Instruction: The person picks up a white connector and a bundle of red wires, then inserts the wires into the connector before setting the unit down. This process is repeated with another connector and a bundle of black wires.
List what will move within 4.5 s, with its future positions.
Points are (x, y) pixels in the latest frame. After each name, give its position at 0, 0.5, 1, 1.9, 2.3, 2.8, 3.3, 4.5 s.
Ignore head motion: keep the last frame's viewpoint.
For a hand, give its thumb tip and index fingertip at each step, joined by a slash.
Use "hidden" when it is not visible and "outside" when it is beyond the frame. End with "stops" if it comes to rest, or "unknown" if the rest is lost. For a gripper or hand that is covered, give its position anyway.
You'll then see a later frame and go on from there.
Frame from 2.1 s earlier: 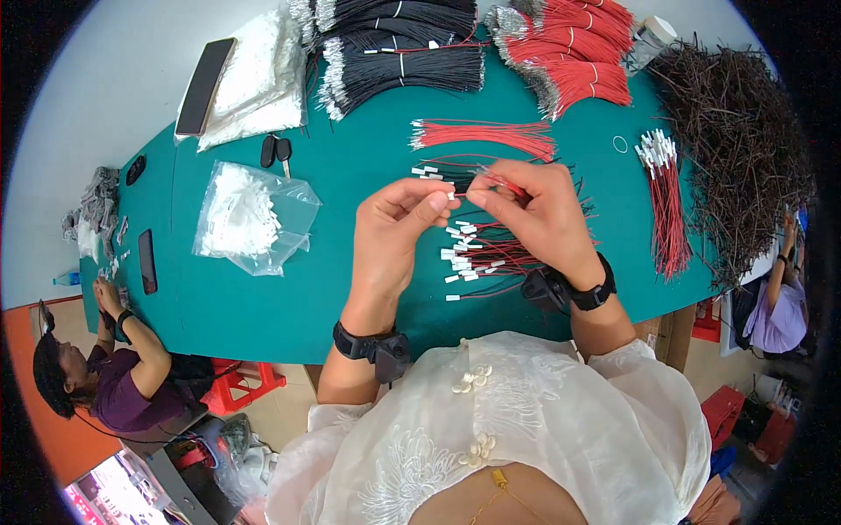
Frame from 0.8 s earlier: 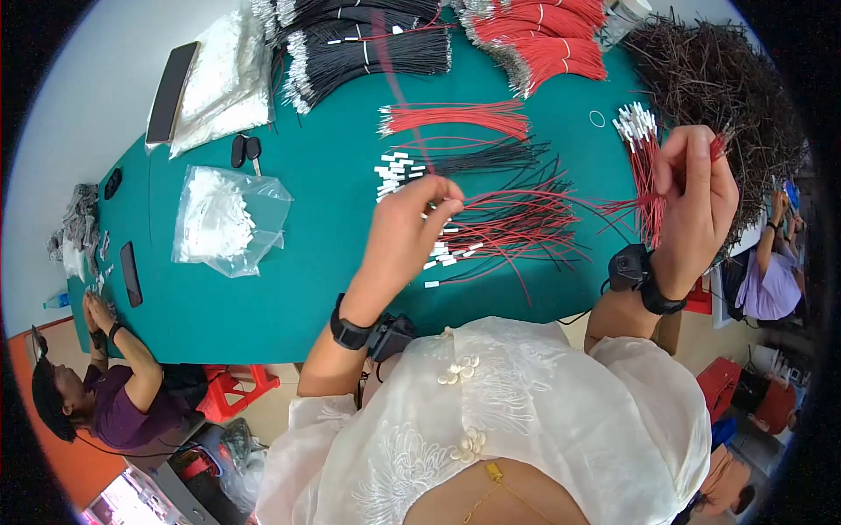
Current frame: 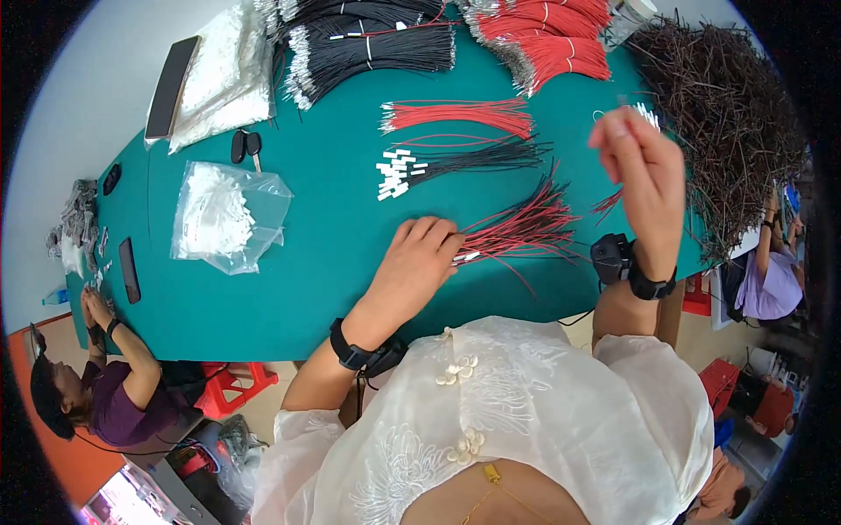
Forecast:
small bunch of red wires: (633, 142) (496, 155) (495, 154) (488, 153) (490, 156) (486, 155) (489, 156) (496, 154)
pile of red and black wire assemblies: (502, 234) (475, 240) stops
black wire with white connector: hidden hidden hidden (407, 150) (421, 158) (419, 164) (417, 166) (396, 162)
left hand: (455, 275)/(461, 237) (414, 168)/(414, 157) (422, 166)/(422, 157) (396, 156)/(403, 138) (416, 167)/(419, 154) (415, 167)/(415, 160) (411, 167)/(414, 161) (374, 150)/(424, 145)
right hand: (611, 120)/(597, 134) (477, 153)/(482, 149) (470, 152)/(476, 148) (459, 155)/(466, 160) (453, 162)/(463, 165) (450, 163)/(453, 161) (446, 170)/(450, 165) (455, 162)/(460, 150)

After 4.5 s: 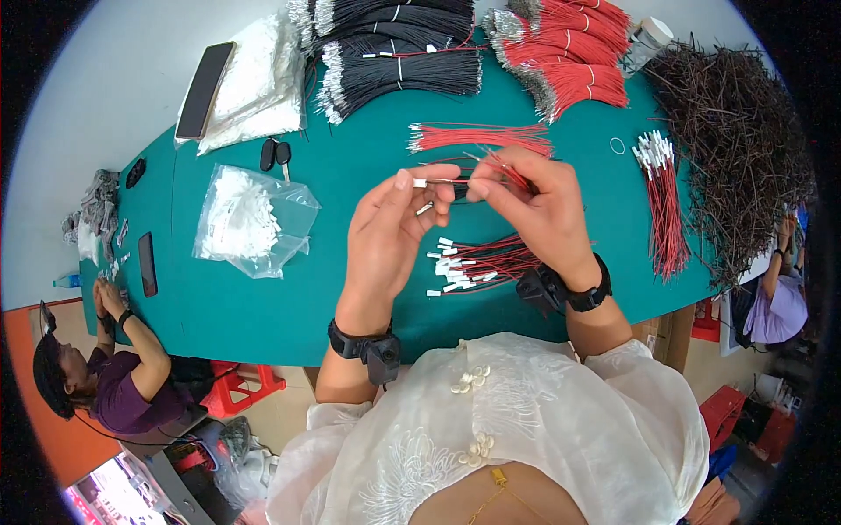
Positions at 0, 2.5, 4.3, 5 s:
small bunch of red wires: (518, 180) (519, 190) (518, 195) (508, 201)
black wire with white connector: (426, 182) (435, 195) (436, 199) (444, 204)
right hand: (480, 185)/(485, 175) (482, 201)/(490, 194) (484, 206)/(490, 201) (470, 204)/(477, 192)

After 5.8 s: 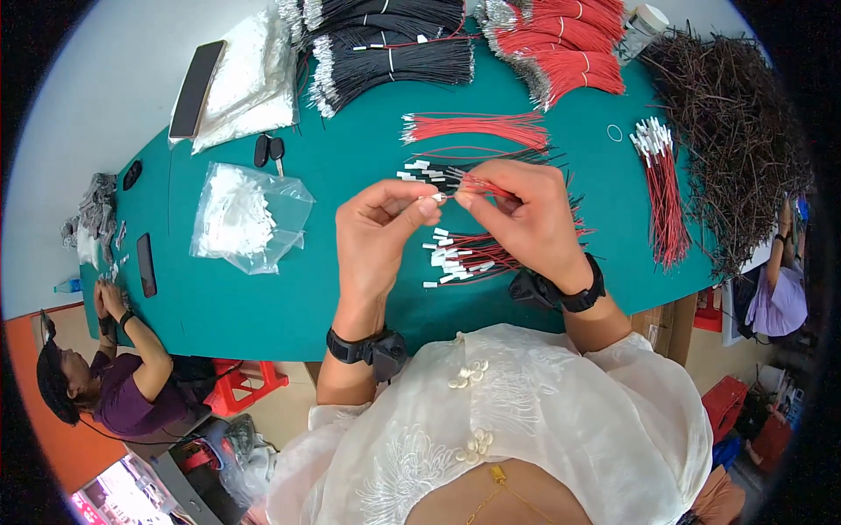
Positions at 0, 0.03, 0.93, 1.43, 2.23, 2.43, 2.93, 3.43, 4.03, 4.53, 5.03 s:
small bunch of red wires: (499, 193) (499, 193) (501, 190) (557, 179) (507, 200) (494, 183) (493, 189) (494, 182) (505, 183) (502, 184) (497, 186)
black wire with white connector: (440, 197) (440, 196) (449, 200) (448, 230) hidden hidden hidden hidden hidden hidden hidden
black wire with white connector: hidden hidden hidden hidden (415, 181) (432, 185) (440, 188) (434, 191) (436, 187) (440, 191) (443, 194)
left hand: (430, 199)/(429, 187) (430, 199)/(428, 187) (437, 199)/(437, 190) (440, 226)/(438, 216) (416, 190)/(414, 175) (429, 193)/(429, 180) (434, 189)/(432, 182) (434, 191)/(432, 185) (429, 185)/(433, 183) (433, 188)/(438, 187) (437, 195)/(437, 192)
right hand: (463, 197)/(470, 185) (463, 199)/(470, 187) (466, 197)/(471, 187) (541, 174)/(556, 177) (481, 197)/(478, 198) (473, 184)/(470, 199) (464, 187)/(466, 206) (471, 178)/(468, 196) (477, 188)/(477, 178) (471, 191)/(473, 182) (467, 192)/(471, 186)

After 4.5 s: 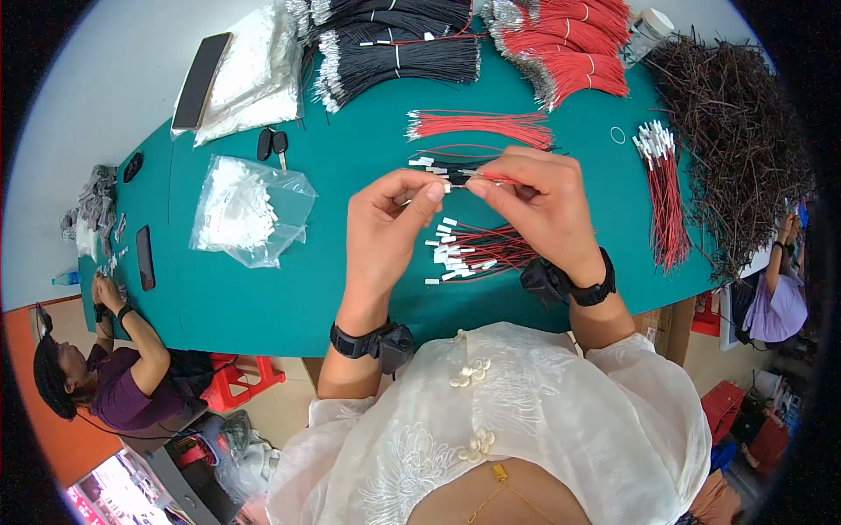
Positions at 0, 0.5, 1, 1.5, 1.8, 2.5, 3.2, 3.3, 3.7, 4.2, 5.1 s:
small bunch of red wires: (507, 182) (503, 184) (501, 189) (497, 184) (558, 185) (514, 164) (500, 182) (500, 183) (500, 174) (507, 173) (512, 176)
black wire with white connector: (445, 188) (449, 190) (452, 194) (457, 191) (466, 232) hidden hidden hidden hidden hidden hidden
black wire with white connector: hidden hidden hidden hidden hidden (423, 163) (441, 179) stops
left hand: (439, 185)/(443, 184) (442, 191)/(442, 189) (447, 194)/(446, 195) (449, 189)/(452, 190) (467, 228)/(464, 219) (416, 165)/(415, 160) (436, 179)/(434, 172) stops
right hand: (476, 188)/(479, 179) (472, 189)/(476, 183) (472, 194)/(476, 186) (475, 189)/(480, 188) (544, 179)/(558, 187) (497, 161)/(501, 167) (469, 184)/(475, 184) (469, 185)/(474, 185) (470, 181)/(473, 181) (471, 183)/(475, 175) (474, 182)/(479, 174)

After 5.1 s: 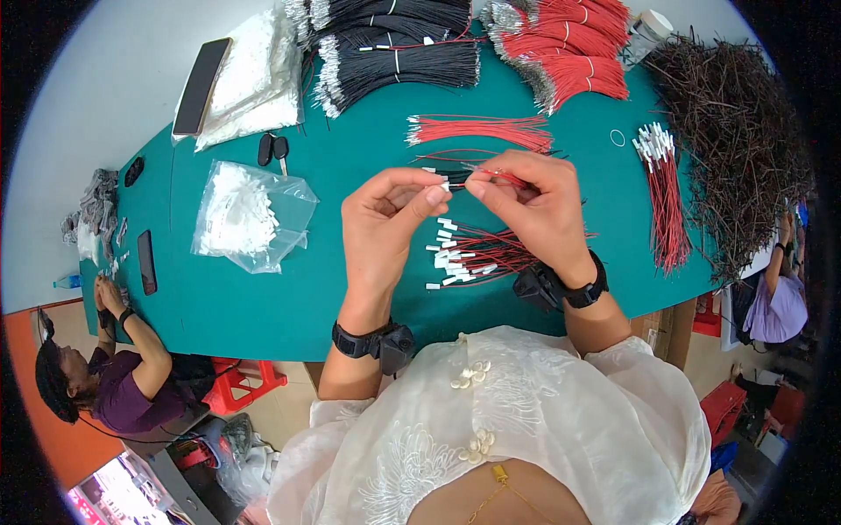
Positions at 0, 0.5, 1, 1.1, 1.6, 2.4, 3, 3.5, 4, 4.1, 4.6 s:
small bunch of red wires: (513, 181) (510, 183) (509, 183) (509, 183) (501, 187) (533, 165) (515, 176) (500, 185) (514, 172) stops
right hand: (474, 188)/(479, 180) (470, 190)/(475, 179) (470, 191)/(473, 179) (468, 188)/(473, 179) (467, 192)/(470, 187) (519, 165)/(528, 169) unknown

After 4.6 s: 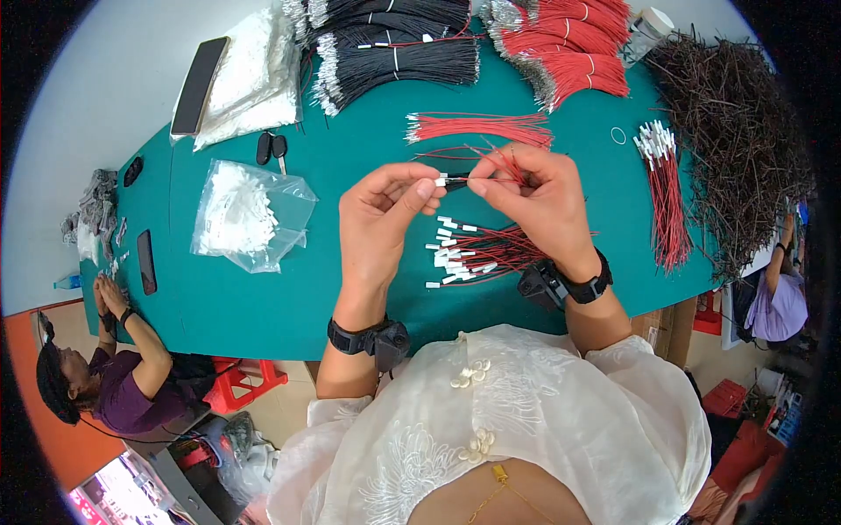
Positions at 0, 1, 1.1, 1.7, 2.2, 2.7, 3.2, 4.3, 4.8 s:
small bunch of red wires: (515, 172) (519, 176) (520, 179) (516, 182) (516, 185) (516, 185) (511, 198) (573, 165) (515, 172)
black wire with white connector: (440, 182) (440, 187) (441, 187) (442, 190) (445, 192) (442, 192) (450, 197) (448, 218) (451, 204)
right hand: (474, 186)/(481, 182) (482, 185)/(485, 177) (481, 187)/(484, 178) (478, 191)/(483, 182) (479, 194)/(484, 185) (481, 193)/(484, 186) (476, 198)/(476, 190) (553, 159)/(561, 169) (494, 169)/(498, 169)

